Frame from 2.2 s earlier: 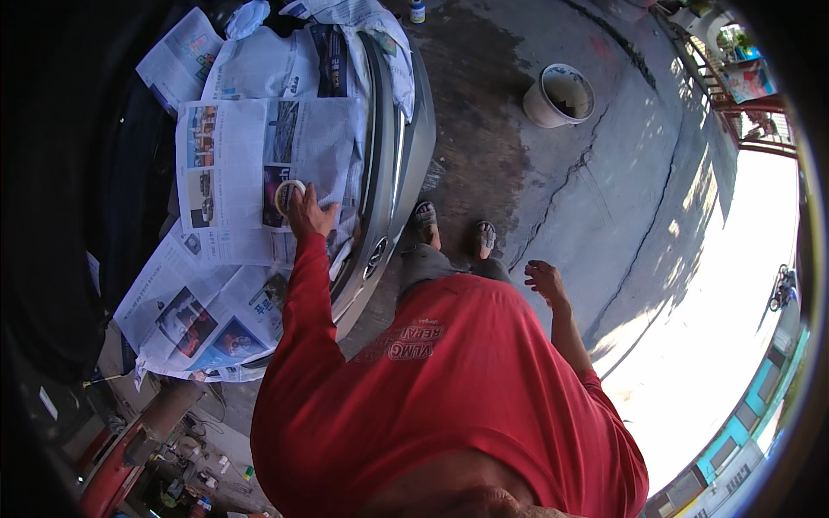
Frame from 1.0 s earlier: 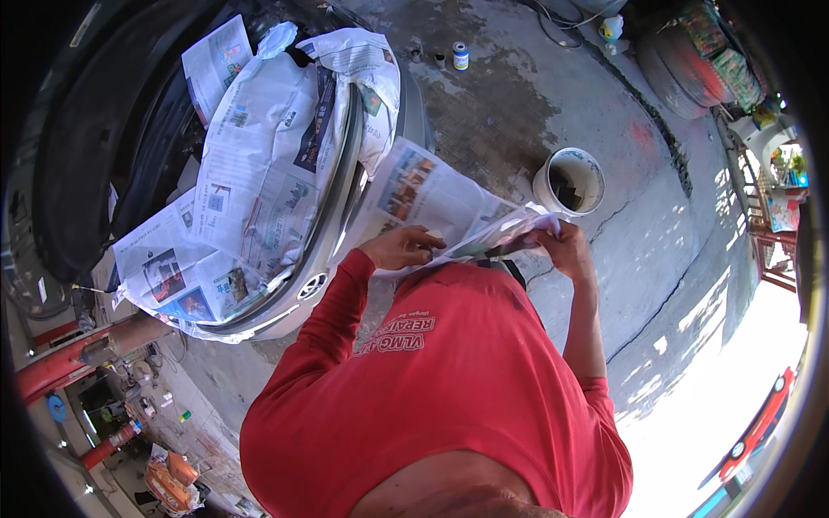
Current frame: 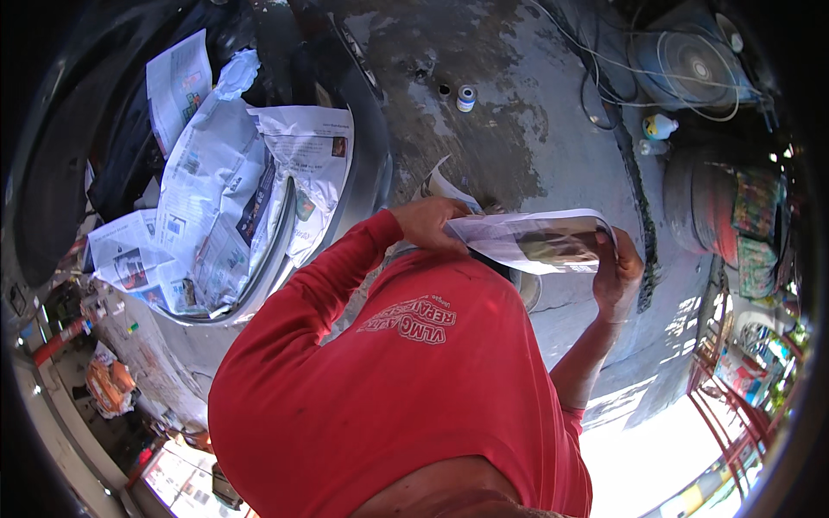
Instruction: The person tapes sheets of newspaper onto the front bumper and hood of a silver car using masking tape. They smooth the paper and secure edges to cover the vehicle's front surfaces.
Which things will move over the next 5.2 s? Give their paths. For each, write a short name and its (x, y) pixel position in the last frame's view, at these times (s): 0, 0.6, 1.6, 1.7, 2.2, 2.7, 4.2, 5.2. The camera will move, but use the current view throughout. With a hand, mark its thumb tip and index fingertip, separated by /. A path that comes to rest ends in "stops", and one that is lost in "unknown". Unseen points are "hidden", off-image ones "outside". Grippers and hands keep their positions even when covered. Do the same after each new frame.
roll of masking tape: hidden (521, 157) (604, 191) (631, 171) (670, 188) (641, 173) (701, 168) (691, 111)
newspaper sheet with green photo of two people: (518, 240) (616, 109) (614, 72) (612, 88) (615, 92) (609, 81) (590, 92) outside
left hand: (466, 244)/(466, 235) (534, 173)/(530, 172) (617, 185)/(587, 191) (646, 176)/(617, 184) (674, 180)/(677, 178) (644, 177)/(645, 178) (704, 174)/(683, 159) (712, 95)/(687, 42)
right hand: (604, 235)/(600, 230) (681, 45)/(676, 38) (676, 85)/(661, 82) (668, 106)/(650, 99) (677, 161)/(671, 154) (672, 161)/(665, 156) (712, 114)/(698, 98) unknown

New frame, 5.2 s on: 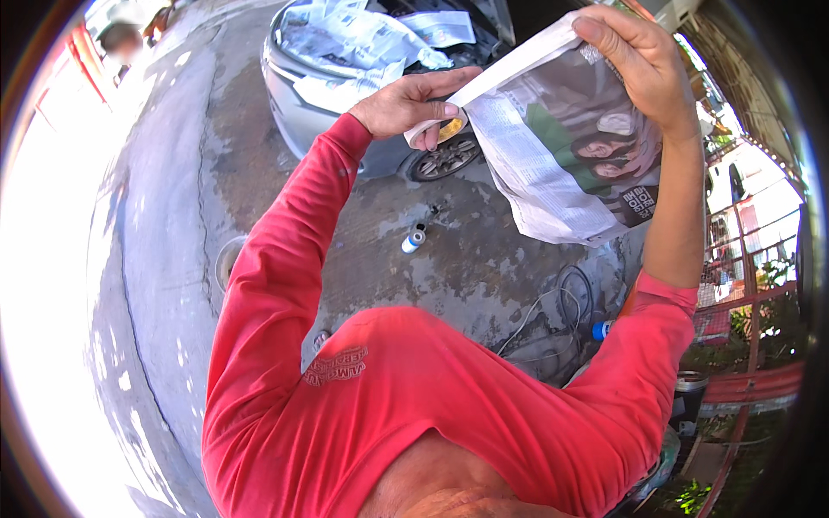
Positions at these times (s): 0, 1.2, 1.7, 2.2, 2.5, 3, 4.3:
roll of masking tape: (438, 127) (439, 164) (469, 156) (462, 189) (456, 197) (410, 227) hidden
newspaper sheet with green photo of two people: (563, 149) (610, 162) (623, 162) (612, 168) (604, 183) (571, 185) (433, 201)
left hand: (456, 107)/(473, 78) (463, 152)/(481, 116) (494, 143)/(518, 128) (495, 176)/(510, 184) (493, 181)/(500, 189) (440, 214)/(454, 193) (299, 287)/(298, 280)

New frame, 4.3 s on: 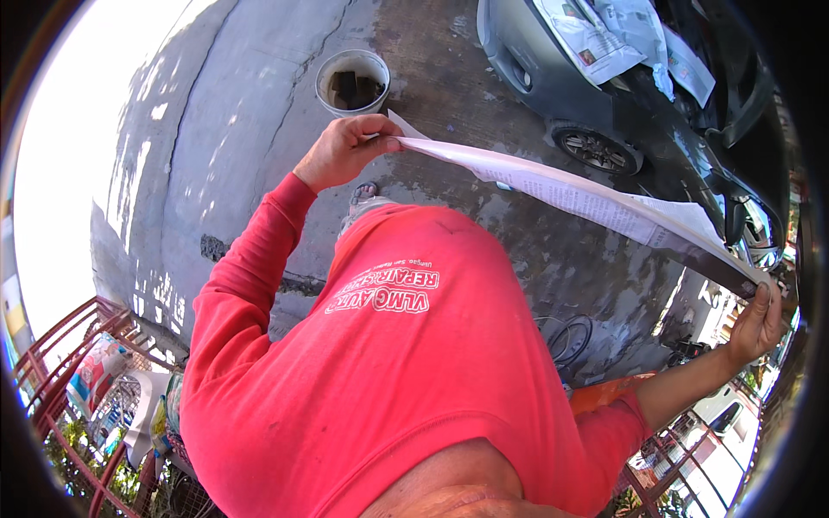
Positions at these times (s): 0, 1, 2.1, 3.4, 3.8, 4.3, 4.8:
roll of masking tape: hidden hidden (553, 26) hidden hidden (705, 134) (708, 132)
newspaper sheet with green photo of two people: (583, 201) (626, 244) (638, 160) (686, 22) (645, 61) (638, 74) (637, 76)
left hand: (393, 146)/(398, 139) (465, 132)/(469, 127) (542, 19)/(540, 23) unknown
right hand: (762, 295)/(762, 277) (694, 384)/(698, 375) (688, 304)/(698, 310) (635, 43)/(637, 45) (589, 63)/(583, 57) (579, 70)/(577, 62) (584, 73)/(576, 63)

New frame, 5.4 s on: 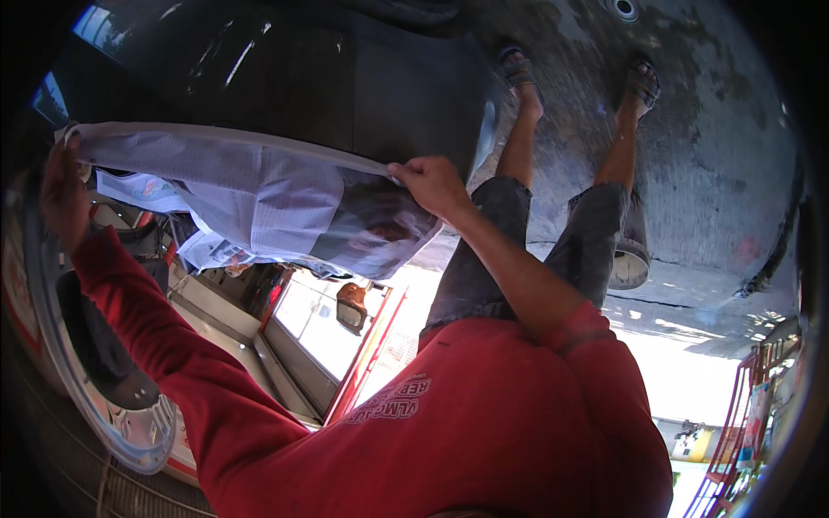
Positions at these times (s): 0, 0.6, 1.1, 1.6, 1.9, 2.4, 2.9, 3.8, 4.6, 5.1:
roll of masking tape: (69, 140) (66, 148) (73, 145) (79, 152) (356, 130) (364, 124) (378, 123) (457, 307) (350, 229) (394, 282)
newspaper sheet with green photo of two people: (266, 194) (253, 194) (258, 189) (265, 189) (270, 189) (279, 190) (276, 191) (297, 190) (265, 184) (270, 244)
left hand: (72, 141)/(69, 134) (80, 149)/(75, 139) (103, 128)/(98, 120) (89, 131)/(78, 112) (362, 193)/(384, 178) (375, 181)/(394, 171) (385, 177)/(398, 179) (460, 295)/(468, 287) (337, 219)/(340, 215) (384, 283)/(388, 270)
right hand: (388, 166)/(399, 182) (359, 196)/(351, 150) (279, 221)/(272, 150) (402, 189)/(431, 148) (420, 177)/(416, 181) (403, 175)/(401, 189) (399, 186)/(393, 201) (612, 241)/(613, 235) (374, 313)/(363, 282) (357, 261)/(335, 261)

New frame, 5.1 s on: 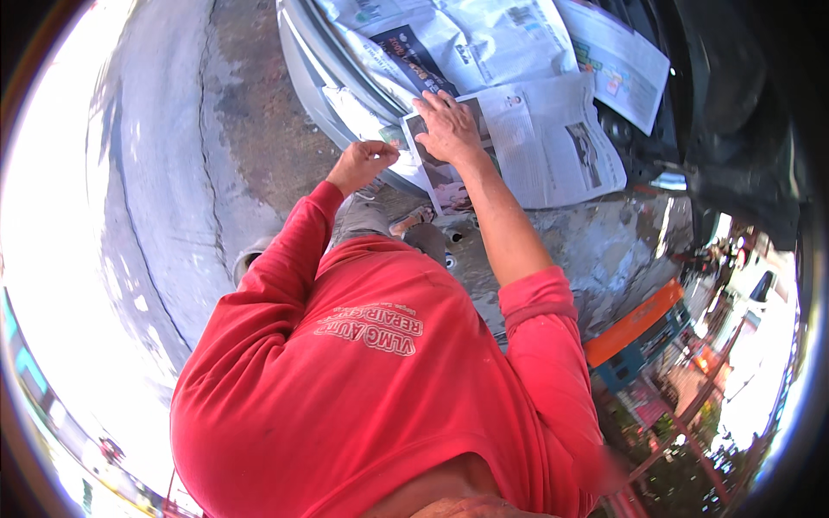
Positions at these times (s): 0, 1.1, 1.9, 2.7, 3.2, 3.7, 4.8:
roll of masking tape: (378, 157) (416, 170) (414, 168) (412, 168) (411, 166) (405, 160) (401, 157)
left hand: (394, 158)/(395, 157) (451, 162)/(442, 144) (452, 165)/(441, 142) (448, 158)/(441, 144) (450, 161)/(443, 146) (447, 159)/(437, 145) (439, 161)/(437, 145)
right hand: (419, 136)/(419, 98) (468, 105)/(467, 95) (434, 125)/(430, 113) (436, 126)/(430, 114) (431, 122)/(429, 108) (427, 120)/(421, 106) (412, 101)/(410, 83)

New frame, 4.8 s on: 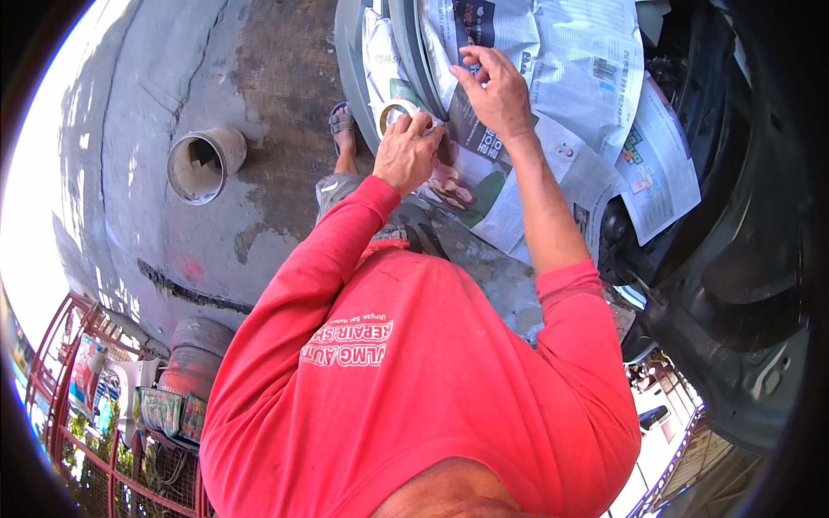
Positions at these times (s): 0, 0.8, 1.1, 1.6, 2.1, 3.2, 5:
roll of masking tape: (399, 120) (411, 190) (393, 190) (306, 176) (319, 192) (288, 179) (398, 259)
left hand: (434, 147)/(443, 131) (408, 208)/(420, 168) (398, 191)/(398, 179) (300, 153)/(300, 153) (317, 170)/(316, 169) (291, 173)/(288, 167) (400, 265)/(403, 251)
right hand: (451, 73)/(463, 55) (419, 186)/(420, 177) (420, 188)/(426, 186) (462, 91)/(479, 89) (463, 81)/(469, 69) (461, 75)/(465, 57) (416, 260)/(417, 255)

